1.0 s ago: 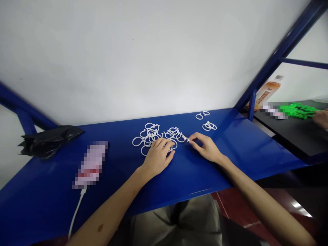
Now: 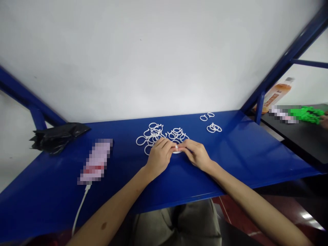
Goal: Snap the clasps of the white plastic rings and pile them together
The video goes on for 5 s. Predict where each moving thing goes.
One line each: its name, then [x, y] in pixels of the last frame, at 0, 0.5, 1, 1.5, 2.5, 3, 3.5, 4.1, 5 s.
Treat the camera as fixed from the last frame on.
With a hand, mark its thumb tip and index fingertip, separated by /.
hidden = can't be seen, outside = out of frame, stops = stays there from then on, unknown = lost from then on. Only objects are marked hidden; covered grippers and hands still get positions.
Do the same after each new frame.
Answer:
white plastic ring: [176, 149] [207, 130] stops
white plastic ring: [184, 139] [184, 139] [185, 140] [178, 146] [199, 131] [203, 130] stops
left hand: [176, 147]/[177, 148] [177, 150]/[179, 146] [177, 149]/[179, 147] [174, 142]/[175, 141] [175, 147]/[175, 142] [168, 146]/[174, 142] [173, 146]/[176, 140] [177, 145]/[176, 144] [174, 142]/[176, 144]
right hand: [181, 148]/[175, 148] [209, 127]/[209, 125] [189, 138]/[189, 139] [182, 142]/[183, 143] [201, 127]/[197, 127] [181, 151]/[177, 147] [182, 145]/[182, 146] [180, 146]/[181, 150] [185, 142]/[181, 142]

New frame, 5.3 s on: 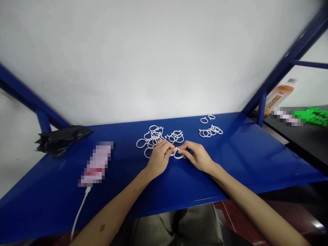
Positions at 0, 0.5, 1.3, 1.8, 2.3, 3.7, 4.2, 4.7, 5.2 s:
white plastic ring: [178, 154] [183, 151] [207, 139] stops
white plastic ring: hidden hidden [170, 150] [174, 147] [178, 155] [199, 135] stops
white plastic ring: hidden hidden [177, 137] [177, 137] [177, 137] [183, 143] [178, 149] [181, 159] [176, 154]
left hand: [174, 147]/[174, 153] [176, 148]/[176, 148] [176, 152]/[173, 143] [173, 143]/[174, 140] [175, 150]/[177, 149] [173, 149]/[174, 148] [172, 143]/[175, 142] [178, 149]/[177, 154] [172, 146]/[176, 151]
right hand: [180, 151]/[179, 152] [183, 147]/[178, 148] [187, 145]/[188, 145] [179, 154]/[177, 144] [180, 152]/[179, 154] [182, 147]/[182, 143] [178, 155]/[177, 147] [179, 154]/[178, 157] [180, 150]/[179, 153]

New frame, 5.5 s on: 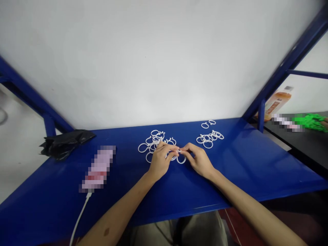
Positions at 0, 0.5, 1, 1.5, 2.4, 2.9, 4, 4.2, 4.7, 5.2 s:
white plastic ring: [181, 157] [182, 163] [181, 164] [196, 144] hidden hidden [194, 141] stops
white plastic ring: hidden hidden hidden hidden [176, 145] [177, 149] [179, 160] [181, 160] [180, 164] [205, 142]
left hand: [176, 150]/[179, 151] [176, 153]/[178, 159] [175, 152]/[176, 159] [170, 148]/[171, 142] [172, 152]/[173, 148] [172, 150]/[176, 144] [172, 150]/[175, 156] [174, 150]/[176, 155] [174, 152]/[177, 157] [182, 162]/[183, 157]
right hand: [182, 151]/[181, 154] [182, 157]/[180, 160] [182, 160]/[181, 164] [197, 139]/[192, 139] [184, 148]/[181, 148] [184, 152]/[179, 150] [180, 155]/[179, 157] [180, 154]/[180, 156] [182, 159]/[178, 163] [204, 136]/[201, 133]

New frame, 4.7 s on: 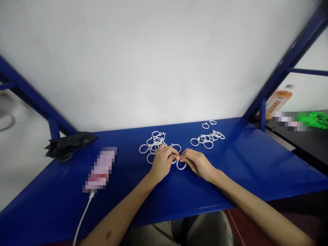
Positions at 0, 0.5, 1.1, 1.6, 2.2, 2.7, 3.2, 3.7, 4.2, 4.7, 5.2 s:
white plastic ring: [181, 164] [206, 142] [204, 144] [202, 147] stops
white plastic ring: [176, 148] [176, 148] [179, 148] [185, 154] [180, 153] [180, 161] [182, 157] [210, 139] hidden hidden hidden
white plastic ring: hidden hidden hidden hidden hidden hidden hidden hidden [176, 159] [181, 152] [182, 159]
left hand: [175, 152]/[177, 157] [183, 162]/[183, 157] [179, 154]/[182, 153] [178, 151]/[179, 144] [175, 149]/[173, 151] [178, 152]/[176, 153] [179, 153]/[177, 149] [174, 162]/[173, 152] [176, 159]/[176, 151] [173, 156]/[175, 151] [174, 157]/[176, 153]
right hand: [182, 159]/[179, 163] [205, 136]/[201, 133] [185, 148]/[183, 146] [184, 150]/[181, 150] [182, 155]/[178, 150] [183, 157]/[174, 156] [184, 153]/[178, 148] [209, 135]/[210, 135] [181, 155]/[179, 151] [186, 151]/[185, 150] [183, 153]/[180, 154]

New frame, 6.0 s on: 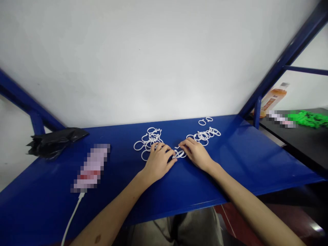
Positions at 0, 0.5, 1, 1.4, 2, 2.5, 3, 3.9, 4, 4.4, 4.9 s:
white plastic ring: [181, 152] [182, 147] [178, 155] [179, 157] [177, 156] [178, 158] [181, 150] hidden hidden hidden hidden
white plastic ring: [176, 154] [169, 154] [169, 154] [169, 154] [169, 154] [169, 154] [169, 154] [179, 152] [178, 154] [177, 160] [200, 133]
left hand: [176, 158]/[175, 156] [165, 153]/[174, 143] [172, 151]/[177, 148] [173, 150]/[176, 151] [171, 149]/[175, 149] [170, 148]/[175, 151] [172, 148]/[171, 144] [177, 154]/[175, 148] [174, 151]/[173, 148] [171, 150]/[171, 157] [154, 131]/[153, 130]
right hand: [182, 146]/[179, 146] [184, 144]/[183, 145] [178, 149]/[178, 152] [178, 152]/[178, 157] [178, 151]/[177, 154] [178, 152]/[176, 155] [182, 147]/[177, 147] [181, 148]/[178, 148] [180, 150]/[178, 150] [178, 156]/[175, 159] [200, 130]/[198, 129]

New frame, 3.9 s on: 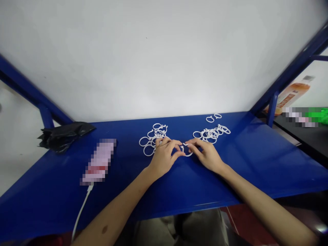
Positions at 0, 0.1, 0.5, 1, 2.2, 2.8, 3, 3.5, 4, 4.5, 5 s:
white plastic ring: [187, 150] [186, 152] [185, 158] [209, 131] hidden hidden hidden hidden hidden hidden hidden
white plastic ring: hidden hidden hidden [157, 127] [179, 143] [179, 150] [184, 143] [218, 128] hidden hidden hidden
white plastic ring: hidden hidden hidden hidden hidden hidden hidden [167, 144] [176, 150] [172, 145] [176, 147]
left hand: [184, 152]/[182, 145] [181, 148]/[180, 146] [178, 147]/[178, 154] [160, 127]/[159, 126] [173, 140]/[175, 136] [174, 140]/[175, 145] [176, 141]/[175, 140] [169, 144]/[170, 144] [176, 145]/[179, 147] [174, 142]/[177, 143] [176, 145]/[181, 142]
right hand: [189, 145]/[186, 145] [188, 147]/[185, 147] [185, 154]/[183, 157] [209, 128]/[206, 126] [181, 139]/[180, 137] [181, 146]/[179, 149] [185, 139]/[181, 139] [219, 124]/[218, 125] [178, 141]/[180, 151] [177, 149]/[176, 147] [180, 141]/[180, 144]

